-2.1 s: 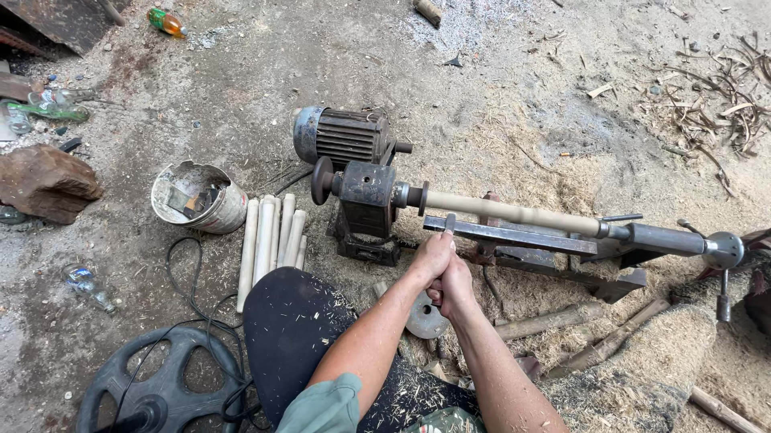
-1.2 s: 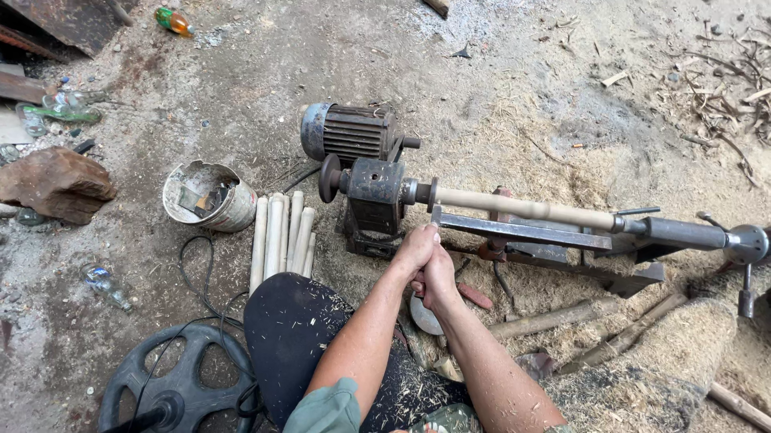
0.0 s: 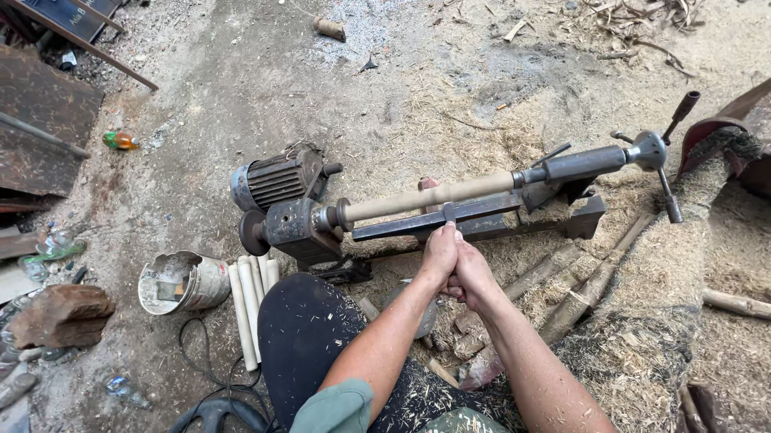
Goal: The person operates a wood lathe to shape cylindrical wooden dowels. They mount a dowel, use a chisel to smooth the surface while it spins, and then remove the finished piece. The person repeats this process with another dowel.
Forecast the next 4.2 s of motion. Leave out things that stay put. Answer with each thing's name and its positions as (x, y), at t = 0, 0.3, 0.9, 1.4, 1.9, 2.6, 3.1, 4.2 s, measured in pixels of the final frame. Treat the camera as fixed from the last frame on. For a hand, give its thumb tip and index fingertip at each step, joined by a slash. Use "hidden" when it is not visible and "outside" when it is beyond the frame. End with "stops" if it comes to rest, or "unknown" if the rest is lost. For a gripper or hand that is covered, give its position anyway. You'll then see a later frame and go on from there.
flat metal chisel: (449, 215) (461, 214) (453, 214) (462, 212) (496, 210) (502, 207) (501, 204) (497, 201)
left hand: (448, 223)/(459, 240) (459, 222)/(470, 239) (450, 223)/(461, 239) (459, 221)/(469, 237) (493, 217)/(505, 236) (498, 213)/(515, 230) (496, 212)/(511, 231) (492, 209)/(507, 228)
right hand: (458, 233)/(442, 250) (471, 233)/(454, 248) (462, 233)/(444, 247) (471, 229)/(453, 246) (507, 230)/(499, 250) (518, 227)/(509, 235) (515, 225)/(501, 228) (510, 222)/(495, 227)

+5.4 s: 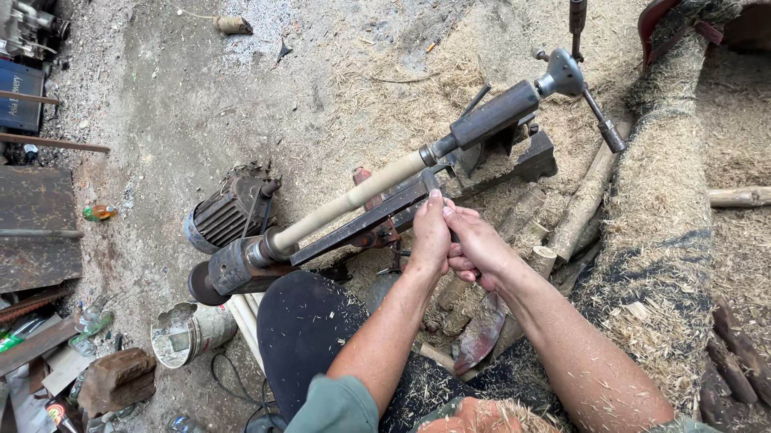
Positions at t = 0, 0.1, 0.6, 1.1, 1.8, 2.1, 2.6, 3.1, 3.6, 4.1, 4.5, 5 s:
left hand: (431, 191)/(452, 207) (432, 192)/(452, 207) (432, 192)/(452, 208) (432, 190)/(453, 206) (443, 188)/(465, 203) (449, 187)/(473, 202) (450, 187)/(475, 204) (451, 188)/(476, 203) (452, 188)/(477, 205) (451, 187)/(476, 204) (453, 188)/(478, 208) (438, 198)/(462, 216)
right hand: (448, 209)/(435, 226) (448, 209)/(436, 223) (447, 208)/(438, 214) (448, 206)/(438, 217) (454, 205)/(448, 217) (458, 205)/(454, 219) (463, 206)/(459, 219) (465, 205)/(462, 221) (464, 205)/(460, 221) (464, 204)/(455, 217) (460, 207)/(448, 221) (445, 218)/(436, 231)

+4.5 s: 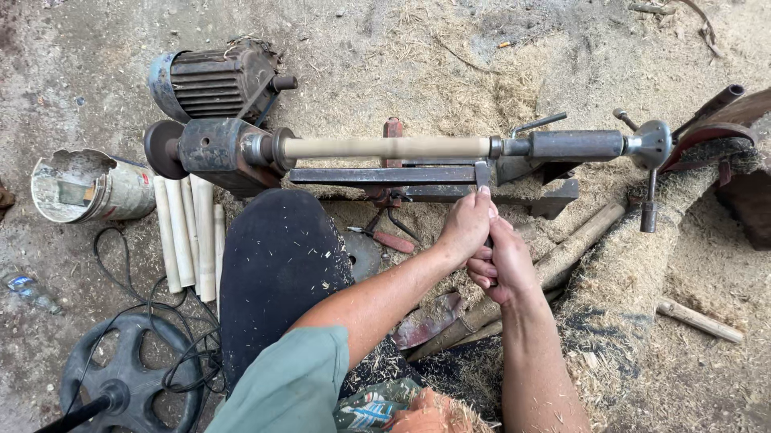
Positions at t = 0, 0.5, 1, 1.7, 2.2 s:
flat metal chisel: (482, 178) (464, 181) (433, 184) (397, 186) (403, 186)
left hand: (483, 188)/(492, 217) (465, 190)/(474, 217) (435, 194)/(444, 220) (400, 195)/(411, 218) (405, 194)/(416, 219)
right hand: (491, 210)/(471, 217) (471, 213)/(455, 221) (436, 219)/(419, 229) (400, 223)/(382, 229) (405, 222)/(388, 229)

